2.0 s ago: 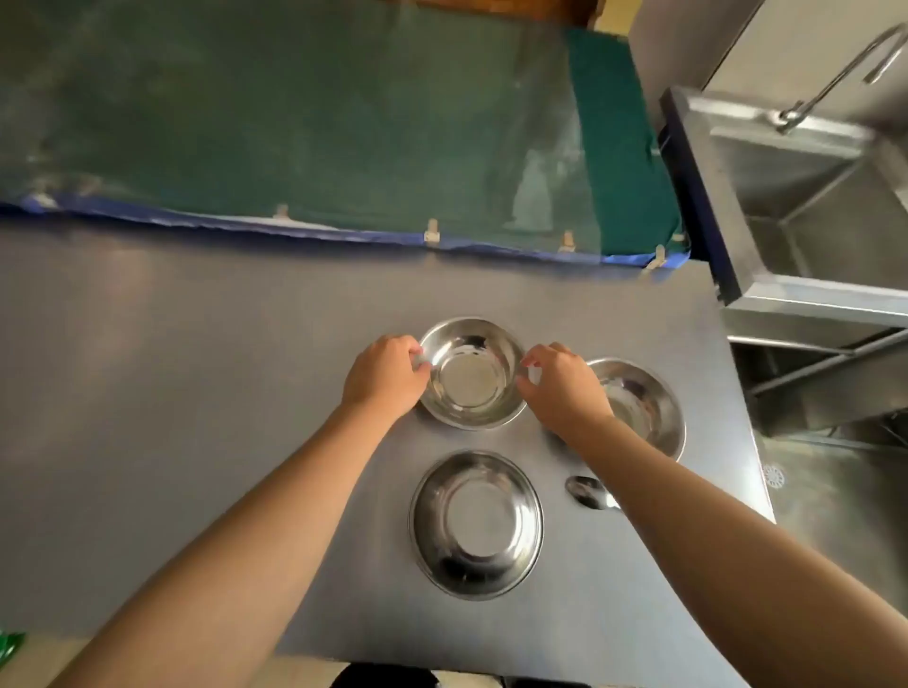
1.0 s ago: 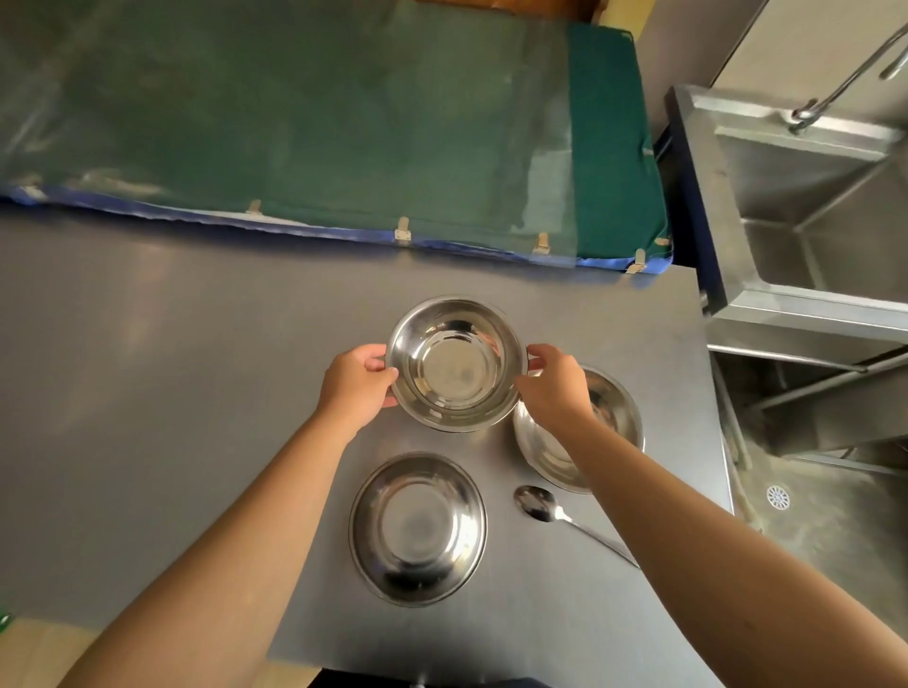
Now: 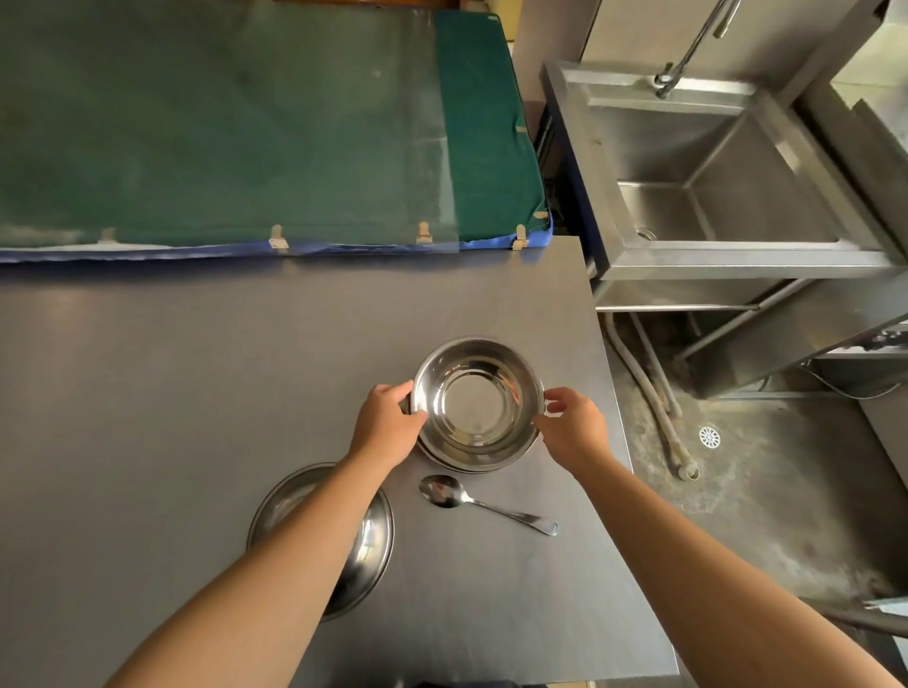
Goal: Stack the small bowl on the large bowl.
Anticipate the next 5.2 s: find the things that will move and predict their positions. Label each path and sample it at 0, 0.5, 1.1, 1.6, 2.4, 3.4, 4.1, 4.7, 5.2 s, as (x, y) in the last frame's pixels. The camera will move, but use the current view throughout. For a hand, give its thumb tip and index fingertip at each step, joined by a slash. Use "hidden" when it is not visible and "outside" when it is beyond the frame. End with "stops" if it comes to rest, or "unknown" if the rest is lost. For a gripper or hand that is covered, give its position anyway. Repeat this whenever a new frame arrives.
steel bowl: (477, 403) (468, 410) (453, 447) (453, 447) (453, 447) (453, 447) (453, 447) (453, 447) hidden
wide steel bowl: (472, 467) (472, 467) (472, 467) (472, 467) (472, 467) (472, 467) (472, 467) (472, 467) (430, 486)
steel bowl: (326, 539) (326, 539) (326, 539) (327, 536) (293, 500) (393, 384) (476, 399) (472, 403) (469, 411)
left hand: (420, 412)/(414, 383) (408, 421)/(400, 384) (304, 461)/(289, 440) (258, 523)/(252, 528) (224, 496)/(237, 510) (312, 380)/(318, 369) (412, 395)/(415, 380) (415, 405)/(414, 374) (407, 411)/(410, 378)
right hand: (537, 413)/(542, 398) (529, 419)/(536, 401) (401, 472)/(412, 437) (381, 533)/(389, 514) (348, 481)/(339, 482) (466, 406)/(454, 374) (534, 401)/(533, 388) (528, 409)/(531, 388) (527, 422)/(531, 402)

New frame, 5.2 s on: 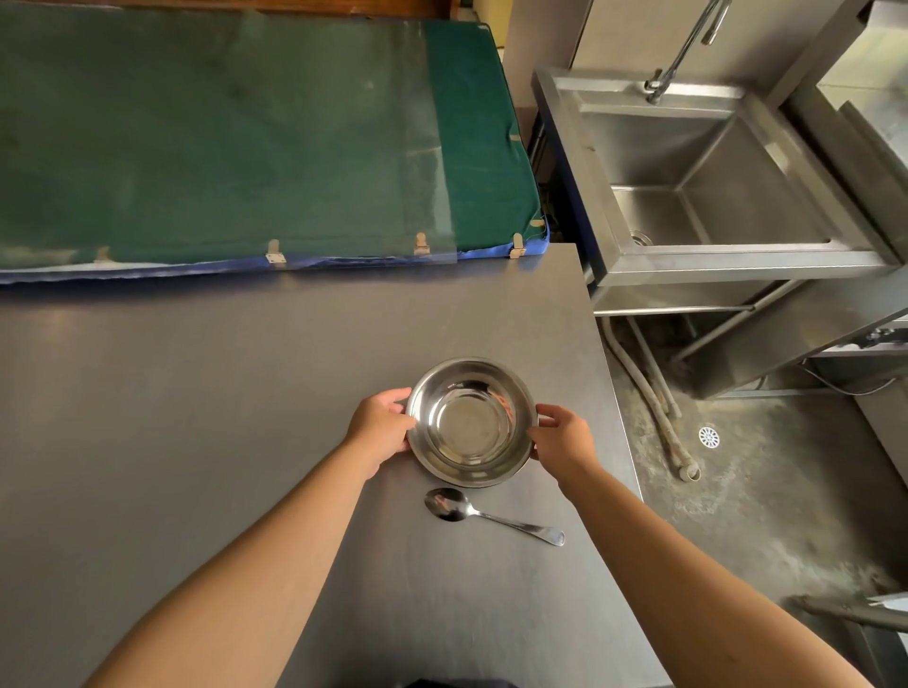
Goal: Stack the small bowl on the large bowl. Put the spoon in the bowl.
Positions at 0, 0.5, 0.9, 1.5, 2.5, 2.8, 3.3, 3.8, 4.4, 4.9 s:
wide steel bowl: (434, 502) (393, 521) (359, 537) hidden hidden hidden hidden hidden hidden hidden
steel bowl: (471, 421) (418, 433) (355, 466) (347, 485) (348, 487) (347, 489) (341, 492) (339, 491) (344, 487) (346, 487)
steel spoon: (491, 518) (491, 518) (491, 518) (491, 518) (470, 486) (436, 446) (345, 466) (338, 482) (360, 489) (370, 498)
left hand: (409, 424)/(411, 391) (351, 441)/(355, 407) (280, 480)/(284, 445) (273, 498)/(278, 465) (275, 504)/(274, 467) (275, 509)/(277, 472) (277, 506)/(278, 474) (274, 506)/(283, 475) (282, 509)/(278, 473) (279, 506)/(280, 468)
right hand: (530, 431)/(534, 411) (487, 440)/(472, 425) (430, 467)/(415, 446) (433, 475)/(435, 447) (507, 510)/(490, 494) (470, 471)/(458, 456) (357, 494)/(367, 469) (358, 491)/(365, 482) (375, 462)/(380, 444) (415, 470)/(410, 446)

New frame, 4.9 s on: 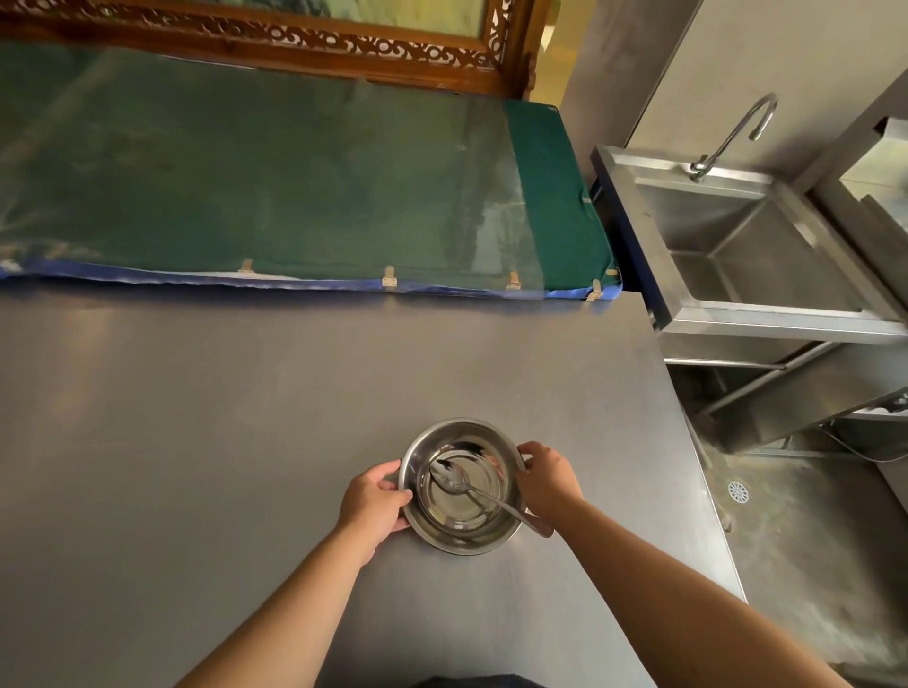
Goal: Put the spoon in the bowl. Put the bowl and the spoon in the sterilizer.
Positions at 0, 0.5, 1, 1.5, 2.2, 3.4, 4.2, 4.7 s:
steel bowl: (463, 485) (486, 454) (804, 556) outside hidden hidden hidden hidden
steel spoon: (487, 496) (510, 475) (772, 607) outside hidden hidden hidden hidden
left hand: (407, 496)/(403, 463) (425, 447)/(428, 416) (715, 498)/(742, 469) outside unknown
right hand: (526, 475)/(516, 455) (555, 465)/(552, 439) outside outside unknown

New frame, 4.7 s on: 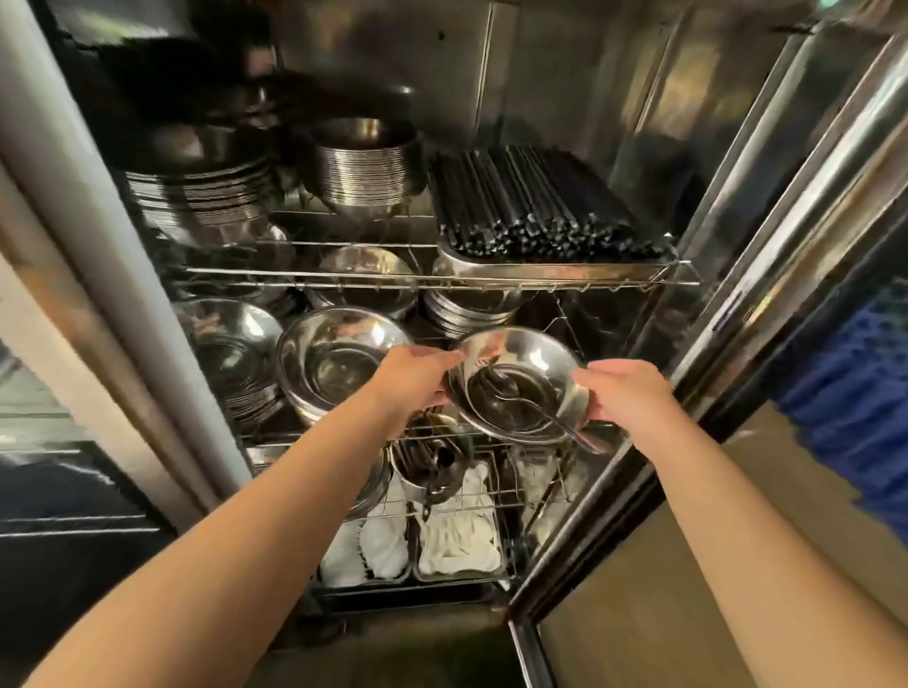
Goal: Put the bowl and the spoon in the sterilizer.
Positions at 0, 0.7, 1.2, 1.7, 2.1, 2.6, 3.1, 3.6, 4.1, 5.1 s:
steel spoon: (539, 407) (546, 393) (545, 395) (529, 378) (524, 378) (525, 380) (482, 469) (466, 457) hidden hidden
left hand: (461, 358)/(459, 363) (489, 354)/(482, 360) (481, 376)/(477, 368) (484, 399)/(466, 372) (447, 465)/(436, 414) (425, 484)/(429, 419) (420, 482)/(429, 419) (414, 486)/(429, 419) (416, 482)/(426, 420) (433, 480)/(425, 421)
right hand: (570, 373)/(585, 365) (557, 359)/(575, 362) (556, 365)/(574, 369) (550, 366)/(563, 363) (532, 394)/(542, 391) (538, 396)/(545, 413) (508, 482)/(501, 483) (487, 480)/(484, 484) (458, 480)/(463, 467) (465, 476)/(470, 472)

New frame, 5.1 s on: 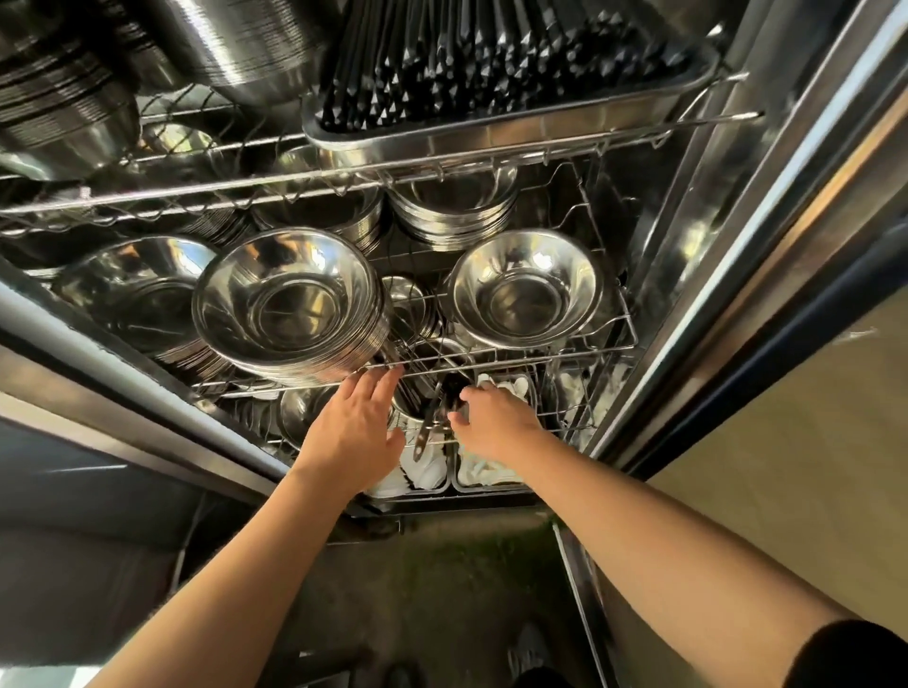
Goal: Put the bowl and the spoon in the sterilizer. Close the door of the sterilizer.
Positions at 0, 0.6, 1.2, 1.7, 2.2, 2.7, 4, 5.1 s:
steel bowl: (525, 288) (525, 288) (520, 288) (497, 295) (466, 304) stops
left hand: (404, 422)/(392, 356) (478, 360)/(462, 314) (527, 351)/(483, 267) (506, 361)/(458, 273) (473, 367)/(424, 287) (441, 353)/(409, 329) (443, 409)/(434, 404) unknown
right hand: (453, 411)/(465, 404) (522, 336)/(547, 295) (527, 360)/(581, 267) (507, 364)/(547, 294) (473, 375)/(512, 308) (516, 294)/(533, 255) (539, 352)/(551, 341) unknown

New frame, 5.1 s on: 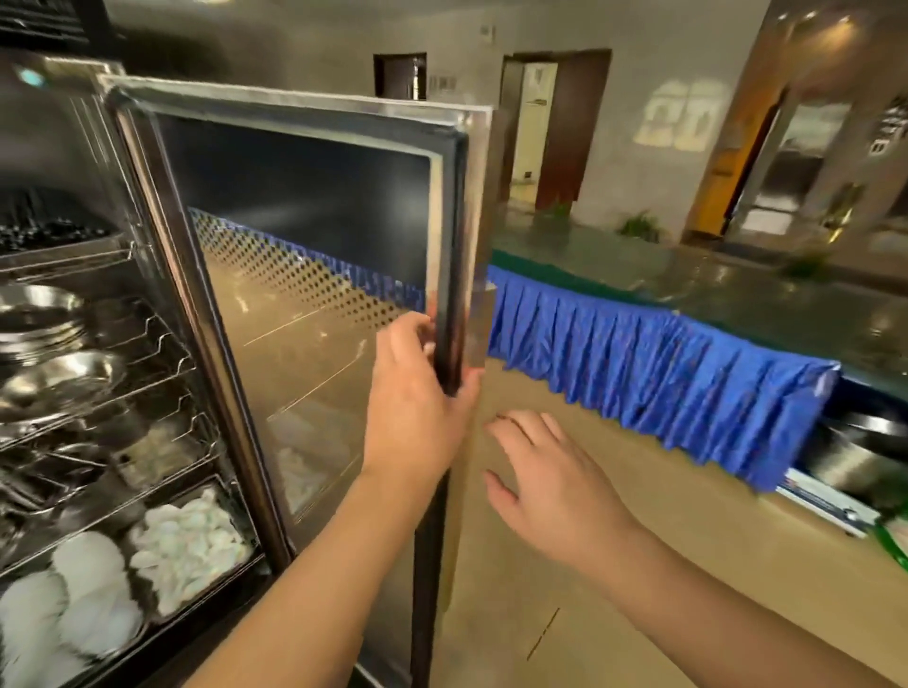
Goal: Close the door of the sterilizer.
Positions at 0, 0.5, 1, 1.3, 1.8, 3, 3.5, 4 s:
glass sterilizer door: (326, 355) (286, 433) (134, 496) (33, 460) outside outside outside outside
left hand: (489, 377)/(439, 325) (410, 435)/(350, 378) (61, 576)/outside outside outside outside outside outside
right hand: (489, 478)/(490, 435) (414, 463)/(431, 379) (163, 607)/(168, 524) outside outside outside outside outside

